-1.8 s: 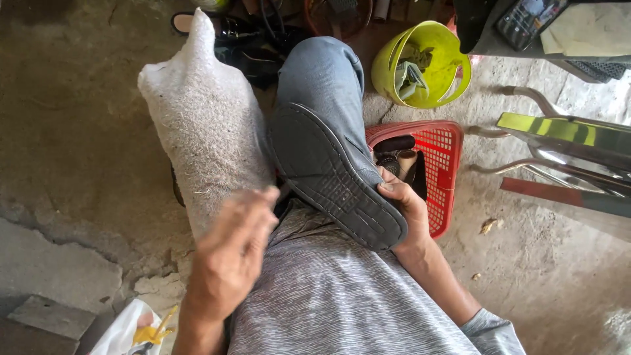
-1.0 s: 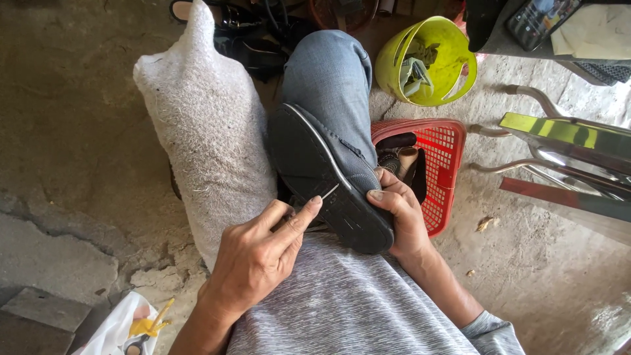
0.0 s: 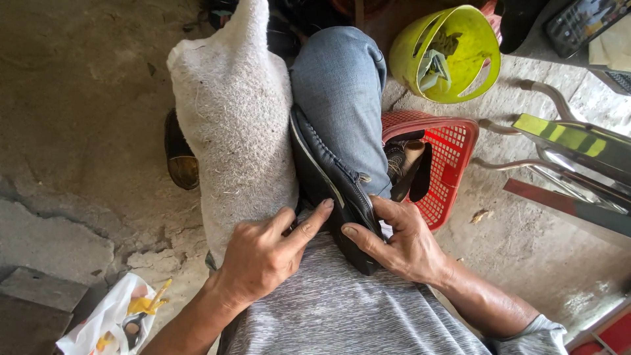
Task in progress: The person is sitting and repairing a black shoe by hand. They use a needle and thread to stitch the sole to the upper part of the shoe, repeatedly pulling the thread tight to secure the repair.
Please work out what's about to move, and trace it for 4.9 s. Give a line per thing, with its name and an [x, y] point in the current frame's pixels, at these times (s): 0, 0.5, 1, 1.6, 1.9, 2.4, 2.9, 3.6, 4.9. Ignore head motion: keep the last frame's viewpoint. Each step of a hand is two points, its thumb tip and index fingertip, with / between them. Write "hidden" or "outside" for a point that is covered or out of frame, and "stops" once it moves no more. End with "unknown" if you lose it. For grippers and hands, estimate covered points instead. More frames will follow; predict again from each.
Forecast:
black leather loafer: [337, 192] [342, 178] [346, 175] [344, 176] [344, 185] [255, 202] [301, 208] [318, 207] [323, 193]
left hand: [296, 230]/[330, 205] [318, 219]/[334, 192] [316, 215]/[337, 190] [328, 212]/[334, 188] [314, 207]/[335, 195] [222, 205]/[225, 191] [263, 213]/[270, 203] [289, 221]/[291, 206] [244, 251]/[212, 255]
right hand: [347, 227]/[366, 234] [351, 220]/[348, 191] [357, 213]/[352, 187] [354, 215]/[350, 190] [341, 231]/[346, 210] [409, 177]/[425, 159] [404, 264]/[392, 263] [332, 202]/[318, 189] [355, 216]/[347, 217]

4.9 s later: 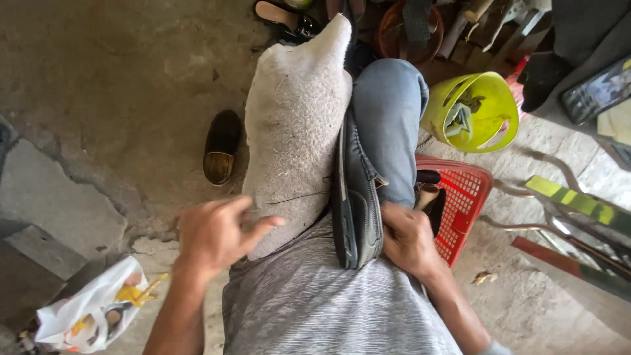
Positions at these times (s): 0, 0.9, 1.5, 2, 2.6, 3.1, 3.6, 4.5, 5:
stitching awl needle: hidden hidden hidden [335, 209] [304, 196] [303, 202] [320, 220] [302, 223] [307, 227]
thin black thread: [296, 196] hidden hidden hidden [325, 187] [320, 181] [306, 161] [329, 192] [333, 196]
left hand: [279, 224]/[244, 227] [319, 229]/[300, 240] [313, 211]/[298, 221] [330, 195]/[333, 189] [311, 193]/[318, 194] [310, 194]/[316, 192] [326, 200]/[315, 214] [321, 200]/[324, 198] [319, 204]/[324, 202]
right hand: [378, 222]/[371, 222] [361, 241]/[374, 224] [384, 260]/[376, 228] [431, 208]/[445, 189] [330, 191]/[329, 183] [333, 173]/[330, 170] [333, 162]/[332, 159] [376, 209]/[370, 182] [418, 227]/[417, 242]

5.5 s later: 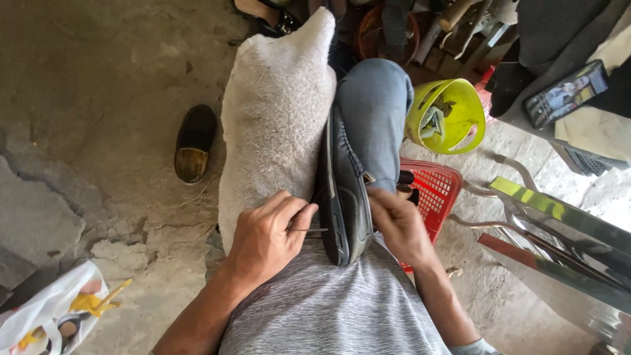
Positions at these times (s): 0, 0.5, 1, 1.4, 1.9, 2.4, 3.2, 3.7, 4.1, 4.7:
black leather loafer: [346, 189] [348, 198] [350, 186] [381, 186] [378, 184] [376, 183] [357, 186] [356, 174] [361, 165] [335, 191]
stitching awl needle: [308, 230] [326, 239] [333, 225] [302, 169] [384, 205] [389, 205] hidden hidden hidden hidden
left hand: [313, 208]/[306, 217] [330, 207]/[313, 232] [329, 203]/[318, 224] [300, 191]/[301, 170] [358, 228]/[378, 209] [361, 224]/[384, 206] [312, 225]/[341, 204] [318, 214]/[348, 199] [335, 217]/[352, 194] [295, 193]/[304, 188]
right hand: [366, 202]/[357, 191] [373, 244]/[363, 246] [355, 235]/[355, 212] [425, 214]/[400, 188] [415, 214]/[399, 197] [412, 214]/[396, 198] [356, 234]/[361, 232] [356, 222]/[359, 214] [362, 217]/[363, 198] [443, 185]/[428, 186]

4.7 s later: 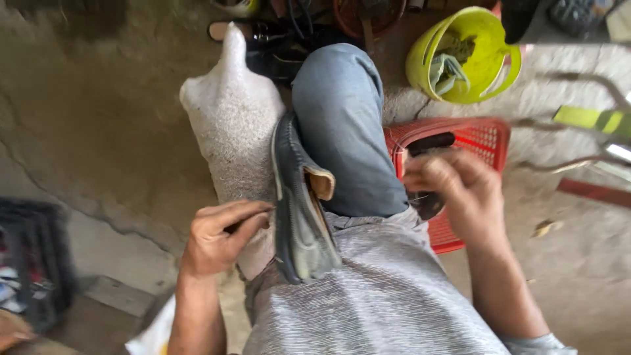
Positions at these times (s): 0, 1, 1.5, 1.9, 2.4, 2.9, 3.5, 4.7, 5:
black leather loafer: [302, 202] [329, 197] [316, 192] stops
stitching awl needle: hidden [305, 211] [298, 212] [302, 213] [281, 223] [288, 223] [304, 213] [243, 234] [253, 257]
thin black thread: hidden [314, 202] [287, 193] [287, 194] [287, 195] [288, 195] hidden [265, 221] [272, 236]
left hand: [264, 215]/[272, 207] [299, 218]/[308, 214] [287, 222]/[301, 211] [298, 225]/[305, 212] [302, 234]/[265, 238] [276, 241]/[281, 224] [309, 224]/[300, 217] [258, 240]/[249, 250] [261, 271]/[241, 279]
right hand: [428, 159]/[416, 163] [399, 237]/[390, 241] [334, 203]/[323, 192] [360, 209]/[343, 206] [346, 207]/[336, 200] [359, 212]/[336, 215] [358, 216]/[338, 220] [423, 244]/[390, 251] [330, 264]/[338, 207]

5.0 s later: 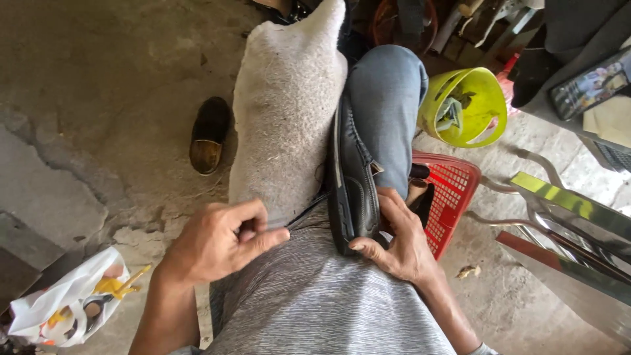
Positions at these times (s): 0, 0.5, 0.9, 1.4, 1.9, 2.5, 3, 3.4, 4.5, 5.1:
stitching awl needle: [274, 222] [281, 219] [286, 216] [292, 213] [311, 229] [308, 214] [305, 202] [300, 196] [292, 226] [289, 222]
thin black thread: [308, 204] [312, 201] [317, 177] [310, 187] [318, 178] [317, 177] hidden hidden [317, 194] [403, 198]
left hand: [283, 237]/[252, 242] [295, 226]/[269, 231] [295, 208]/[267, 221] [296, 213]/[299, 210] [322, 235]/[306, 249] [307, 207]/[294, 214] [314, 204]/[321, 201] [311, 199]/[311, 194] [302, 212]/[309, 211] [299, 208]/[312, 209]
right hand: [354, 245]/[361, 197] [349, 244]/[371, 229] [351, 238]/[365, 230] [354, 231]/[357, 226] [352, 232]/[355, 232] [351, 243]/[363, 232] [427, 189]/[431, 181] [322, 200]/[317, 178] [398, 176]/[391, 174] [424, 209]/[423, 226]

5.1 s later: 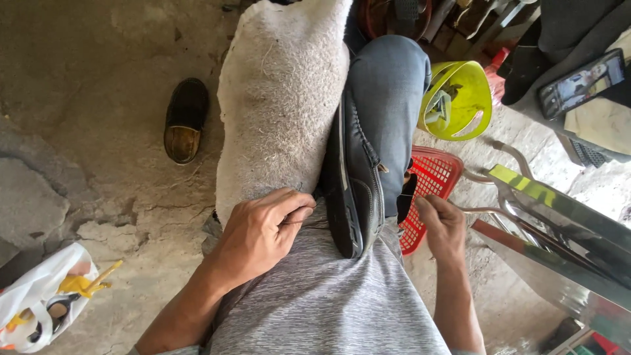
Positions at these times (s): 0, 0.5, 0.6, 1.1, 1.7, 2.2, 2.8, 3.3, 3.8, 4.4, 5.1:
black leather loafer: [354, 178] [357, 177] [355, 176] [357, 183] [373, 178] [386, 179] [389, 182] [366, 178] [367, 172] [368, 155] [317, 176]
stitching awl needle: [291, 223] [294, 229] [298, 233] [319, 235] [355, 247] [310, 192] [412, 215] [340, 204] hidden hidden hidden
left hand: [302, 208]/[315, 209] [308, 208]/[323, 209] [311, 210]/[326, 210] [324, 213]/[339, 217] [377, 224]/[382, 216] [304, 208]/[316, 180] [383, 238]/[404, 220] [313, 227]/[337, 202] [319, 217]/[349, 198] [337, 205]/[353, 185] [279, 187]/[288, 183]
right hand: [419, 203]/[417, 220] [381, 195]/[369, 185] [369, 205]/[358, 196] [386, 235]/[376, 225] [404, 223]/[401, 211] [427, 205]/[403, 192] [427, 209]/[403, 195] [368, 214]/[359, 210] [362, 238]/[369, 212] [363, 228]/[370, 194] [437, 181]/[453, 170]

